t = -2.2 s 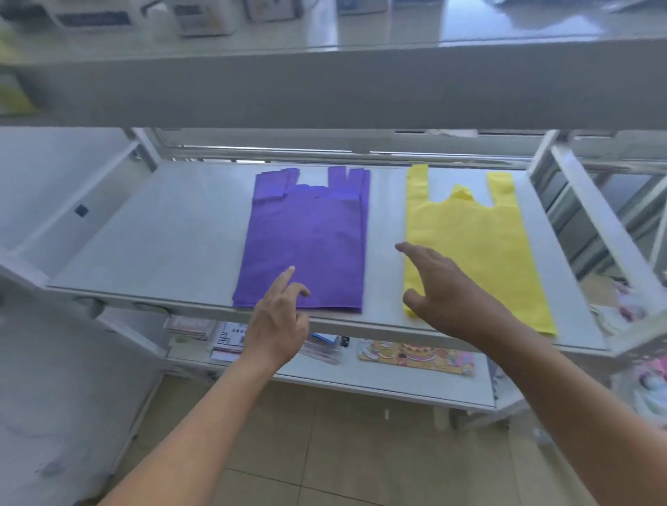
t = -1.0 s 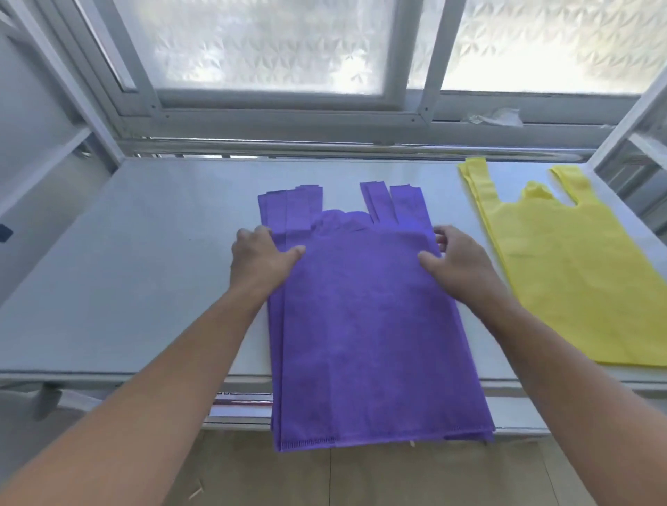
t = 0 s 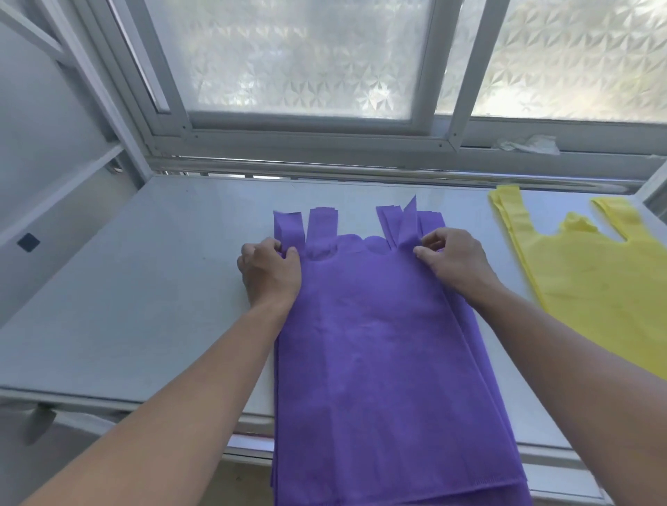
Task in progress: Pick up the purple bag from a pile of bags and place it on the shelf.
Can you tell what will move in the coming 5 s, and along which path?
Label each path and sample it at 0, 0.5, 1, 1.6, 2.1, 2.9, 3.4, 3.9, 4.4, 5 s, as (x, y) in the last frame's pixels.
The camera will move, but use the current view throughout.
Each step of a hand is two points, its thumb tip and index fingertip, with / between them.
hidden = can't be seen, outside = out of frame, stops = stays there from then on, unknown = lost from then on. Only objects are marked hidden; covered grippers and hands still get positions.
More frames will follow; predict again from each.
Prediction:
stack of purple bags: (377, 357) (377, 351) (378, 352) (383, 345) (389, 355) (394, 355) (391, 392) (397, 319) (395, 305) (402, 299)
left hand: (287, 249)/(282, 252) (303, 261)/(295, 258) (299, 259)/(279, 229) (316, 230)/(305, 177) (318, 247)/(295, 228) (305, 430)/(297, 432) (309, 456)/(318, 463) (321, 364)/(301, 363) (384, 420)/(389, 384) (362, 362)/(373, 361)
right hand: (417, 248)/(420, 245) (395, 254)/(417, 252) (386, 241)/(413, 245) (427, 223)/(450, 209) (434, 245)/(462, 254) (505, 465)/(487, 460) (491, 485)/(482, 496) (489, 383)/(486, 386) (460, 417)/(452, 370) (493, 375)/(475, 362)

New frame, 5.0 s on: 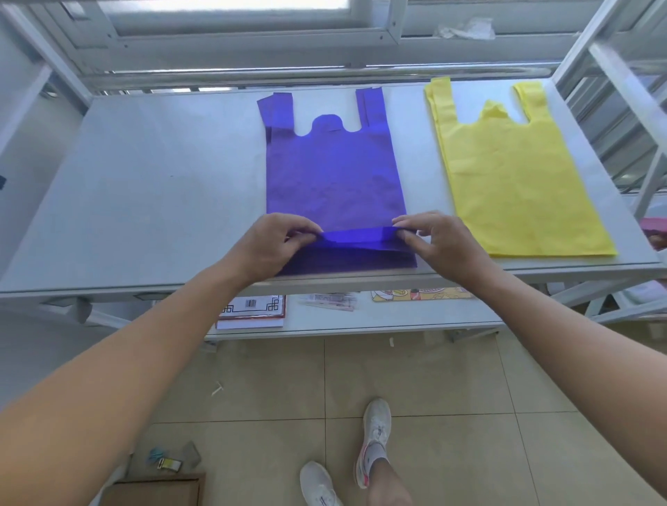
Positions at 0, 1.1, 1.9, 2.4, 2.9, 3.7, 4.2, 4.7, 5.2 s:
left hand: (311, 235)/(319, 234) (312, 266)/(315, 258) (308, 241)/(314, 238) (270, 247)/(274, 235) (278, 240)/(268, 232) (274, 241)/(269, 237) (311, 258)/(318, 253) (314, 256)/(321, 249) (307, 236)/(313, 234)
right hand: (403, 233)/(393, 227) (404, 263)/(398, 239) (400, 248)/(395, 242) (418, 242)/(400, 234) (402, 240)/(411, 234) (401, 239)/(410, 228) (391, 253)/(386, 236) (408, 252)/(385, 236) (411, 188)/(414, 207)

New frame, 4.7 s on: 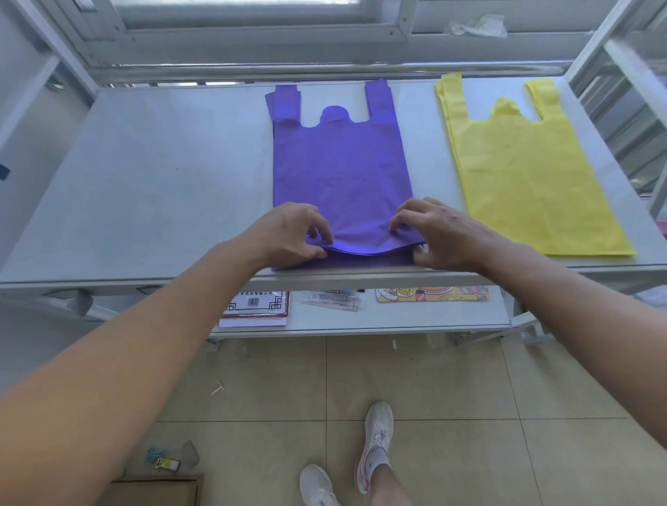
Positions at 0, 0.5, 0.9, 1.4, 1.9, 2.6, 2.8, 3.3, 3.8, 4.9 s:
stack of purple bags: (340, 182) (340, 181) (338, 177) (341, 183) (344, 191) (343, 195) (346, 197) (348, 199) (350, 199) (341, 180)
left hand: (321, 251)/(329, 245) (315, 231)/(321, 228) (288, 226)/(248, 208) (300, 217)/(302, 225) (285, 227)/(284, 219) (293, 196)/(273, 194) (295, 144)/(271, 136) (304, 114)/(267, 104) (294, 116)/(280, 99) (302, 218)/(292, 225)
right hand: (418, 249)/(395, 233) (423, 183)/(425, 203) (412, 196)/(411, 193) (406, 206)/(398, 204) (406, 226)/(395, 228) (405, 199)/(418, 186) (400, 156)/(409, 144) (367, 116)/(393, 97) (376, 107)/(382, 96) (388, 211)/(413, 217)

